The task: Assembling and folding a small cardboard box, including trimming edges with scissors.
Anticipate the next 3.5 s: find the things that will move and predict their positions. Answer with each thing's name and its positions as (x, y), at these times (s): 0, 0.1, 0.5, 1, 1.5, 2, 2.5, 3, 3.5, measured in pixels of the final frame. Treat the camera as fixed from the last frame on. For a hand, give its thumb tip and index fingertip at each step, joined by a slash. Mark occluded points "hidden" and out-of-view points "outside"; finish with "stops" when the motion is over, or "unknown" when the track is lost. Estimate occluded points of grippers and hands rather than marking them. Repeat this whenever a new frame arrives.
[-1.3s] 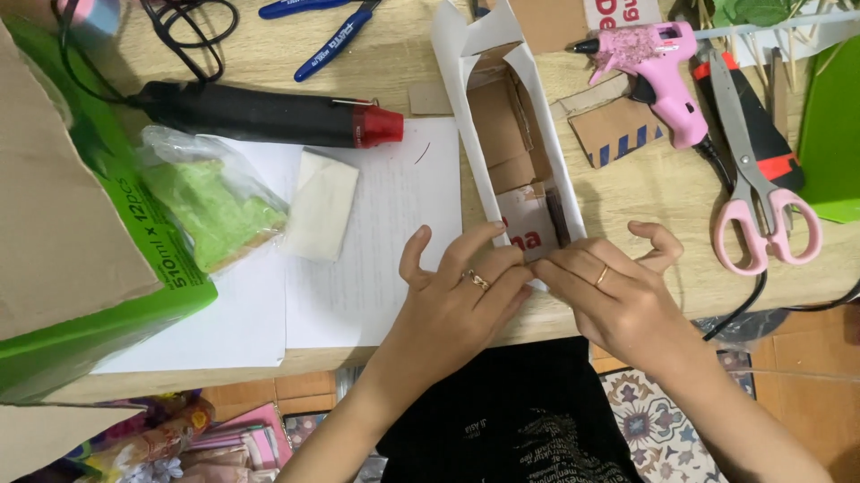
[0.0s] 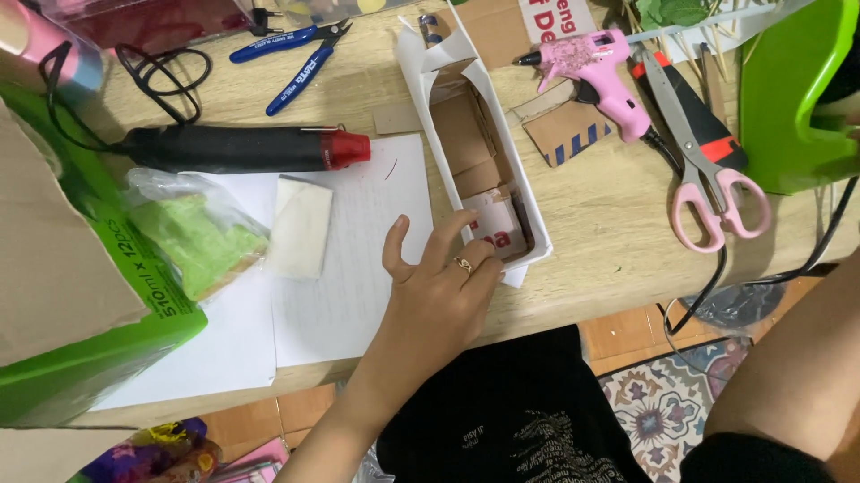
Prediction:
white paper-covered cardboard box: (474, 158) (475, 159) (475, 158) (465, 161) (451, 171) (453, 171) stops
left hand: (480, 255)/(482, 284) (480, 256)/(481, 285) (481, 258)/(481, 285) (472, 257)/(471, 287) (484, 265)/(492, 288) (484, 265)/(488, 292) (486, 263)/(488, 292) (496, 262)/(490, 290) (495, 263)/(489, 289)

